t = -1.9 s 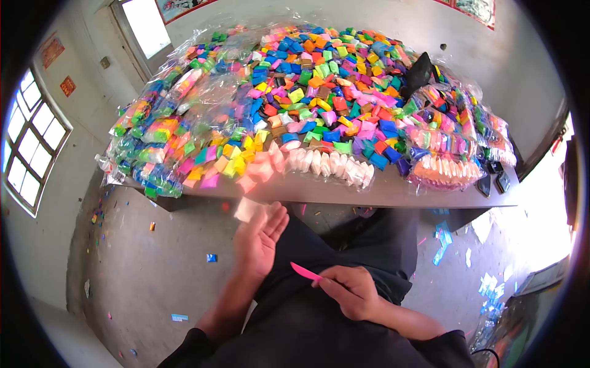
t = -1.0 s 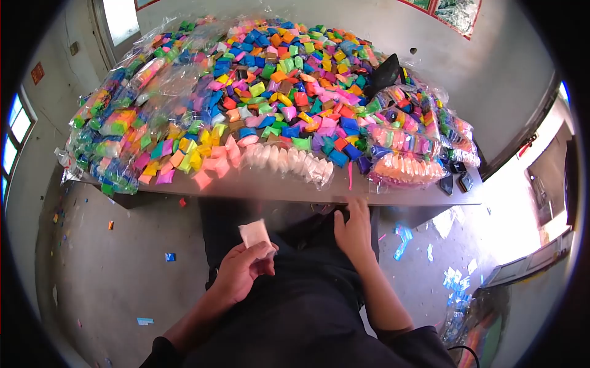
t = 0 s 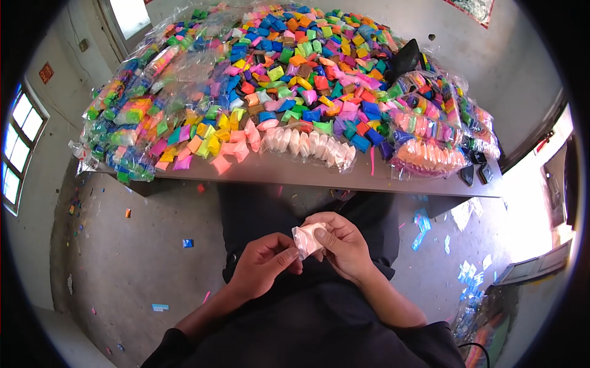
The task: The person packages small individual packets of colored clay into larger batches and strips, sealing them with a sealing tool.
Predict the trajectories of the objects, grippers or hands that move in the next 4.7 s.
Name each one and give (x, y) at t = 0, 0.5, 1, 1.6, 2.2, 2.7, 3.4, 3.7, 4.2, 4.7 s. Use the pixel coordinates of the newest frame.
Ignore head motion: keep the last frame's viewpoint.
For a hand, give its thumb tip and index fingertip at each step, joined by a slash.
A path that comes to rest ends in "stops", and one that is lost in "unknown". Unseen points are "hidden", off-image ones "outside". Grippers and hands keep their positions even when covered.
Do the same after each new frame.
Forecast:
pale peach clay packet: (310, 239) (309, 239) (308, 239) (295, 232) (296, 235) (297, 235) (298, 236) (295, 244) (296, 241) (297, 237)
left hand: (293, 251)/(299, 253) (290, 249)/(295, 249) (295, 252)/(298, 252) (296, 253)/(292, 252) (287, 249)/(283, 252) (290, 243)/(284, 246) (292, 247)/(286, 245) (290, 242)/(283, 242) (290, 252)/(285, 244) (298, 254)/(291, 235)
right hand: (319, 228)/(306, 220) (319, 232)/(307, 221) (317, 231)/(306, 222) (305, 233)/(304, 215) (305, 245)/(311, 247) (301, 250)/(306, 247) (302, 251)/(306, 247) (300, 256)/(303, 252) (299, 254)/(304, 252) (303, 240)/(304, 244)

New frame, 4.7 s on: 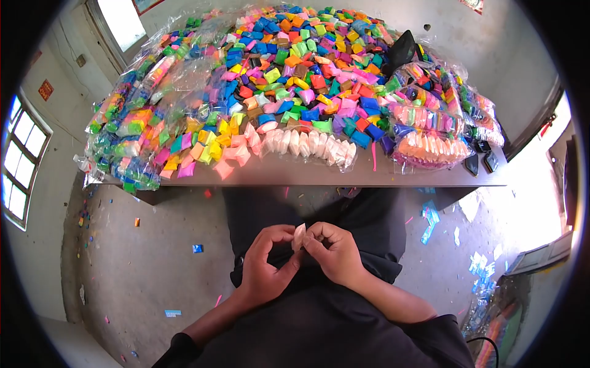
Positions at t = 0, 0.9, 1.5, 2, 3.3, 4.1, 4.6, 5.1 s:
pale peach clay packet: (299, 237) (293, 246) (294, 251) (293, 249) (297, 250) (289, 250) (288, 251) (300, 254)
left hand: (300, 254)/(291, 236) (283, 238)/(290, 234) (285, 241)/(290, 239) (287, 239)/(291, 239) (297, 246)/(298, 241) (282, 241)/(285, 239) (296, 249)/(296, 246) (292, 253)/(290, 248)

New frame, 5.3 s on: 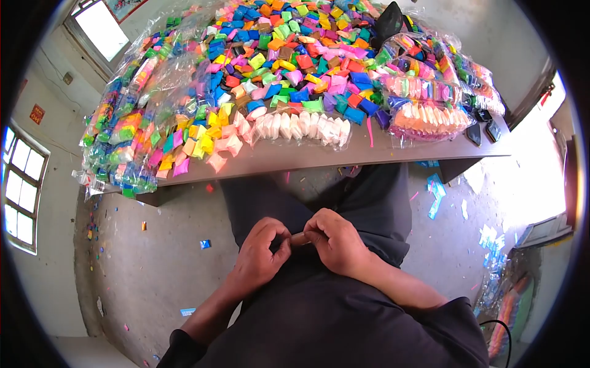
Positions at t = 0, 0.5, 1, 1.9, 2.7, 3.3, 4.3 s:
pale peach clay packet: (299, 239) (299, 243) (295, 244) (294, 254) (296, 256) (296, 257) (301, 260)
left hand: (285, 241)/(284, 235) (290, 244)/(289, 240) (284, 244)/(282, 240) (285, 234)/(290, 241) (291, 239)/(292, 245) (294, 241)/(294, 245) (305, 243)/(298, 248)
right hand: (312, 233)/(313, 232) (308, 245)/(310, 238) (310, 246)/(312, 239) (328, 241)/(320, 233) (328, 245)/(322, 239) (326, 245)/(319, 238) (314, 252)/(316, 244)

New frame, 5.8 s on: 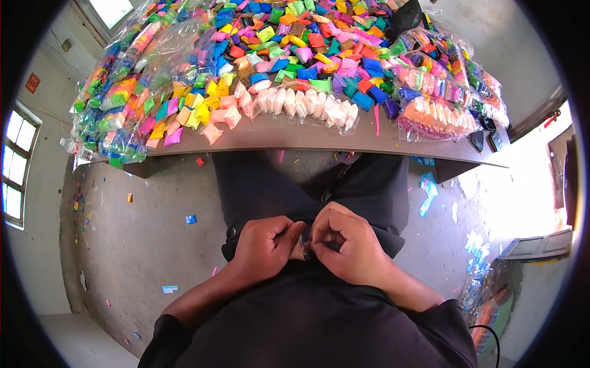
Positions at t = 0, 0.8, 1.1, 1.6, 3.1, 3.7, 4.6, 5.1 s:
pale peach clay packet: (299, 249) (298, 251) (297, 248) (297, 245) (303, 246) (303, 251) (275, 222) (287, 222)
left hand: (304, 227)/(295, 235) (303, 228)/(293, 237) (301, 225)/(291, 236) (300, 223)/(290, 234) (306, 226)/(291, 237) (305, 229)/(294, 237) (267, 195)/(266, 220) (278, 198)/(278, 214)
right hand: (319, 244)/(319, 240) (320, 250)/(317, 247) (321, 240)/(320, 234) (331, 238)/(324, 228) (327, 241)/(317, 227) (327, 247)/(316, 236) (361, 216)/(350, 202) (313, 234)/(308, 200)

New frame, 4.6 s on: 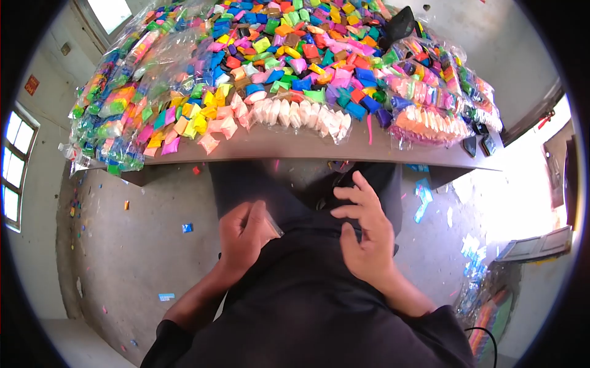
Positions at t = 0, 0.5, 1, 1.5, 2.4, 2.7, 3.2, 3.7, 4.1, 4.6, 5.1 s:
pale peach clay packet: (270, 229) (282, 229) (289, 229) (294, 218) (297, 226) (294, 231) (300, 234) (302, 234) (308, 212) (300, 196) (301, 201)
left hand: (263, 203)/(261, 228) (273, 206)/(273, 221) (283, 214)/(277, 223) (296, 227)/(291, 219) (301, 225)/(303, 226) (291, 215)/(299, 232) (281, 207)/(306, 213) (275, 211)/(282, 208) (293, 227)/(292, 213) (290, 219)/(284, 210) (295, 223)/(288, 217)
right hand: (354, 223)/(342, 209) (307, 240)/(302, 208) (296, 230)/(303, 205) (306, 218)/(311, 221) (311, 214)/(309, 212) (307, 227)/(302, 211) (316, 218)/(313, 218) (317, 218)/(311, 217) (326, 200)/(320, 195) (312, 219)/(315, 201) (313, 221)/(315, 214)

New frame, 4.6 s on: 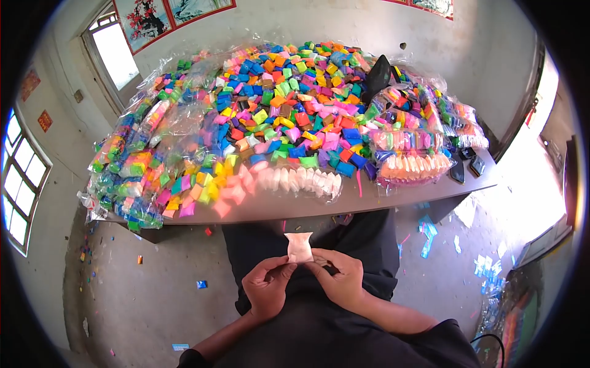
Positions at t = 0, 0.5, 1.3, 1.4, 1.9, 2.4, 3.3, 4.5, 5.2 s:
pale peach clay packet: (299, 247) (300, 251) (303, 282) (305, 280) (304, 266) (289, 241) (290, 174) (286, 166) (281, 165)
left hand: (292, 266)/(287, 259) (297, 269)/(292, 264) (288, 283)/(287, 280) (291, 283)/(293, 278) (292, 259)/(301, 260) (301, 242)/(308, 243) (285, 193)/(286, 188) (291, 199)/(293, 192) (288, 192)/(288, 178)
right hand: (310, 264)/(311, 250) (311, 266)/(312, 260) (308, 292)/(295, 263) (308, 293)/(296, 268) (304, 275)/(298, 255) (297, 254)/(287, 232) (289, 181)/(291, 168) (281, 173)/(283, 167) (281, 176)/(285, 161)

